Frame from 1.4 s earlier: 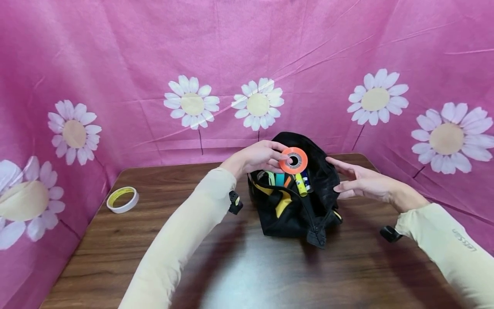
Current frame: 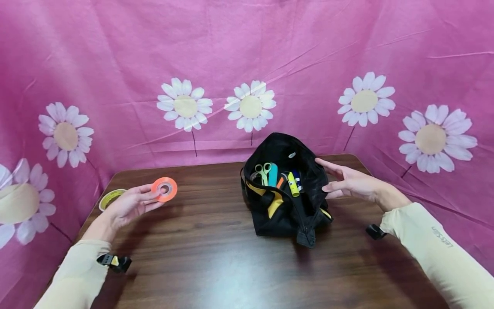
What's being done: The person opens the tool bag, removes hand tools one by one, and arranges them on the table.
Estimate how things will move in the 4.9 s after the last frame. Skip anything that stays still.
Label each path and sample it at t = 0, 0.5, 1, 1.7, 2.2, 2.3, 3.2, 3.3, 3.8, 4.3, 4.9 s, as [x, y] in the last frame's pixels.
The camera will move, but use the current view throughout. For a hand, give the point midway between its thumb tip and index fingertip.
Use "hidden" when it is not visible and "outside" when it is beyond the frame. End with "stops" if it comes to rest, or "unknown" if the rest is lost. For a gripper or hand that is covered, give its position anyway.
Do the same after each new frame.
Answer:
orange tape roll: [164, 190] [144, 208] [139, 206] [137, 201] [141, 198] stops
left hand: [162, 192] [144, 210] [137, 212] [135, 211] [134, 210] [134, 210] [145, 198] [150, 195] [189, 180] [240, 155] [287, 140]

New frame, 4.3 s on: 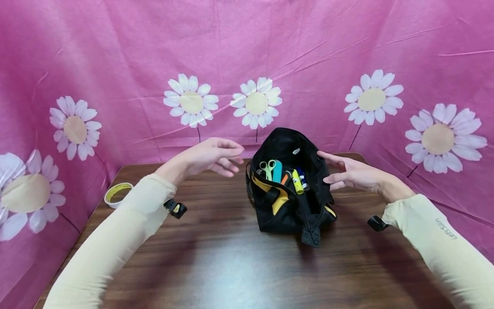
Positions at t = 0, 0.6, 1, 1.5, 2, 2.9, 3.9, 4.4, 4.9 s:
light green scissors: [268, 171] [268, 171] [268, 171] [268, 171] [268, 171] [279, 170] [282, 169] [290, 170] [290, 173]
left hand: [246, 152] [293, 138] [298, 144] [294, 152] [289, 158] [289, 168] [287, 174] [291, 169] [294, 172]

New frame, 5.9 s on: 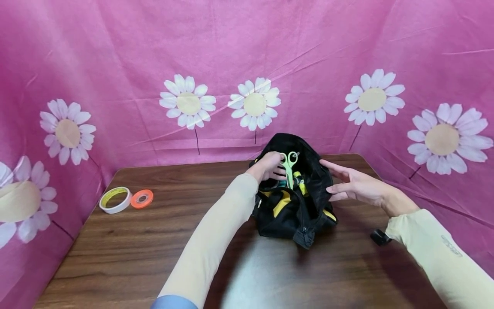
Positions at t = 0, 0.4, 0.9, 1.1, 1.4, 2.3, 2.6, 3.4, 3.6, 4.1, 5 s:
light green scissors: [289, 167] [294, 155] [290, 140] [282, 146] [267, 147] [212, 166] [194, 171] [159, 187] [157, 187] [159, 191] [162, 194]
left hand: [291, 158] [298, 146] [295, 134] [285, 134] [269, 136] [212, 153] [194, 160] [162, 177] [158, 177] [161, 181] [160, 185]

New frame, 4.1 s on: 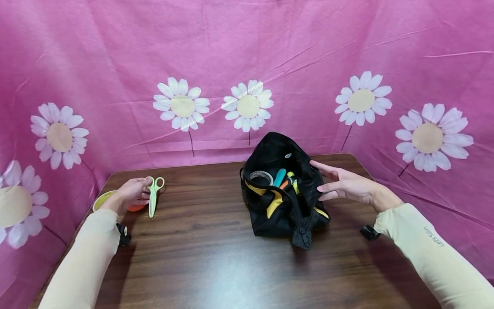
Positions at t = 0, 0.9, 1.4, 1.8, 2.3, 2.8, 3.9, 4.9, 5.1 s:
left hand: [155, 184] [155, 187] [150, 187] [151, 187] [153, 187] [176, 175] [271, 152] [298, 153] [295, 156]

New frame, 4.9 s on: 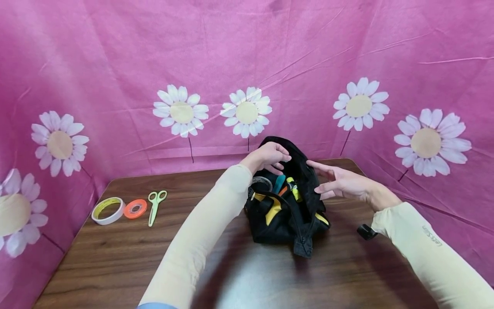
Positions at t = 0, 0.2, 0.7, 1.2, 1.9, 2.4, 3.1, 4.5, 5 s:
left hand: [297, 158] [294, 161] [291, 168] [288, 173] [289, 178] [293, 184] [289, 183] [294, 182] [295, 177]

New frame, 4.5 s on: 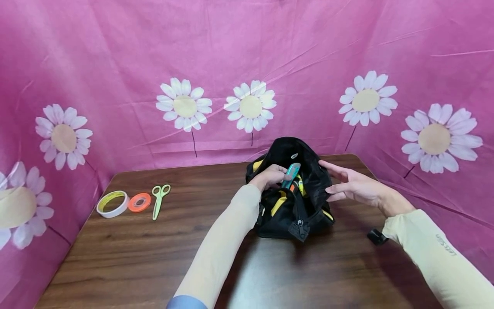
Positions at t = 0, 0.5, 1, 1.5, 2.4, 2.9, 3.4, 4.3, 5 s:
teal utility knife: [290, 176] [291, 174] [291, 173] [291, 173] [288, 166] [265, 163] [228, 184] [174, 208] [170, 205]
left hand: [298, 178] [299, 174] [299, 171] [299, 170] [298, 157] [274, 152] [236, 174] [177, 203] [172, 202]

